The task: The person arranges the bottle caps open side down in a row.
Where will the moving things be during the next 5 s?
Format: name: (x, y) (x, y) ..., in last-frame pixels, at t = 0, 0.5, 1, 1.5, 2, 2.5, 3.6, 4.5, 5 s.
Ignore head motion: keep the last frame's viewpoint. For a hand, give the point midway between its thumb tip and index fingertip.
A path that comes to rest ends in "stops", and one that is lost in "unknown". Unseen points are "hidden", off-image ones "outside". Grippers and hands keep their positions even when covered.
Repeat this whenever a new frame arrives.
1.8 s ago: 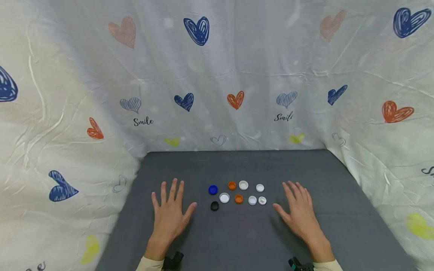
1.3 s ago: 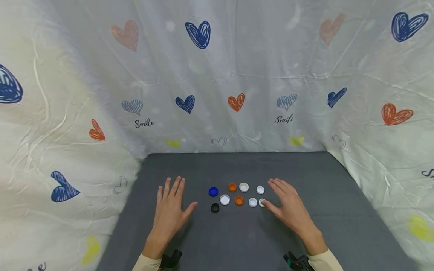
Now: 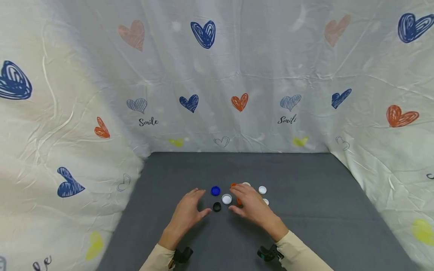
left hand: (206, 202) (209, 204) (212, 205) (213, 207) (214, 207) (213, 207) (214, 210) (214, 208) (216, 211)
right hand: (228, 200) (222, 203) (218, 206) (217, 207) (217, 208) (216, 206) (218, 209) (221, 206) (220, 210)

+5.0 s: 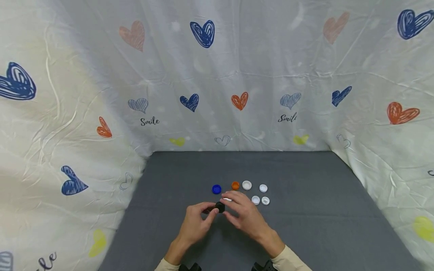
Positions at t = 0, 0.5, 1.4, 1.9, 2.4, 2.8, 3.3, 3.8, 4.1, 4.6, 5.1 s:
black bottle cap: (220, 207) (219, 209) (202, 219) (200, 220) (201, 220) (201, 220) hidden hidden hidden hidden hidden
left hand: (217, 209) (214, 210) (198, 220) (196, 219) (196, 212) (204, 201) (213, 196) (219, 200) stops
right hand: (220, 208) (219, 210) (201, 221) (201, 220) (204, 216) (213, 204) (227, 193) (229, 195) (230, 196) (230, 198) (231, 200)

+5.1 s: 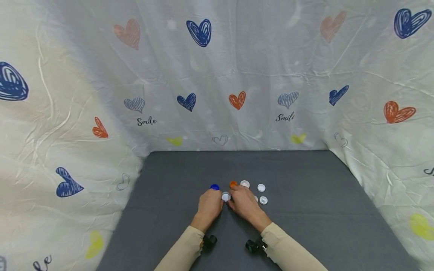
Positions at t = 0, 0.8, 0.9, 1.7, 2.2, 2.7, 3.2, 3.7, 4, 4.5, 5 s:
large white bottle cap: (226, 196) (227, 197) (227, 197) (228, 196) (227, 203) (227, 205) (227, 206) (225, 203) (225, 204) (227, 208) (227, 208)
left hand: (219, 201) (220, 202) (220, 202) (222, 199) (222, 206) (221, 209) (220, 207) (220, 207) (220, 209) stops
right hand: (228, 200) (229, 200) (229, 200) (228, 199) (228, 204) (227, 207) (228, 207) (229, 207) (230, 207) (228, 209) (227, 210)

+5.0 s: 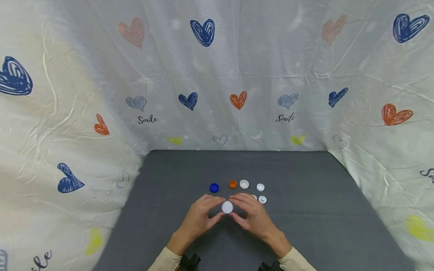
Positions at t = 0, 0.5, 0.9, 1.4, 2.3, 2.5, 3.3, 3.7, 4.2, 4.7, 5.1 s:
large white bottle cap: (227, 207) (220, 217) (214, 221) stops
left hand: (223, 209) (216, 218) (210, 221) (209, 223) (218, 205) (223, 200) (233, 196) stops
right hand: (227, 208) (220, 218) (214, 222) (212, 224) (229, 203) (235, 197) (243, 194) (242, 197) stops

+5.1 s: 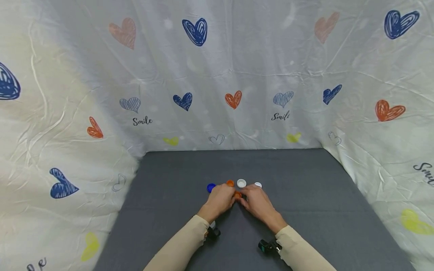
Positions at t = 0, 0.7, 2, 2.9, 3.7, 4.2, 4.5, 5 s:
orange bottle cap: (237, 196) (236, 190) (233, 193) (231, 192) (233, 197) (233, 203) (232, 219) (228, 227)
left hand: (232, 198) (233, 191) (228, 195) (228, 194) (227, 196) (231, 205) (229, 220) (225, 229)
right hand: (238, 197) (236, 191) (232, 196) (234, 195) (234, 198) (234, 205) (231, 220) (228, 229)

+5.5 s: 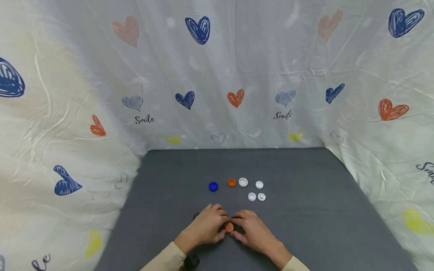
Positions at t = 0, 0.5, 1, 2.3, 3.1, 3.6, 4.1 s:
small white bottle cap: (252, 196) (252, 196) (252, 196) (252, 196) (251, 193) (248, 191) (241, 193)
left hand: (227, 226) (234, 202) (243, 193) (247, 200) (246, 196) (244, 193) (238, 194)
right hand: (229, 228) (245, 204) (252, 193) (254, 199) (252, 196) (248, 193) (241, 195)

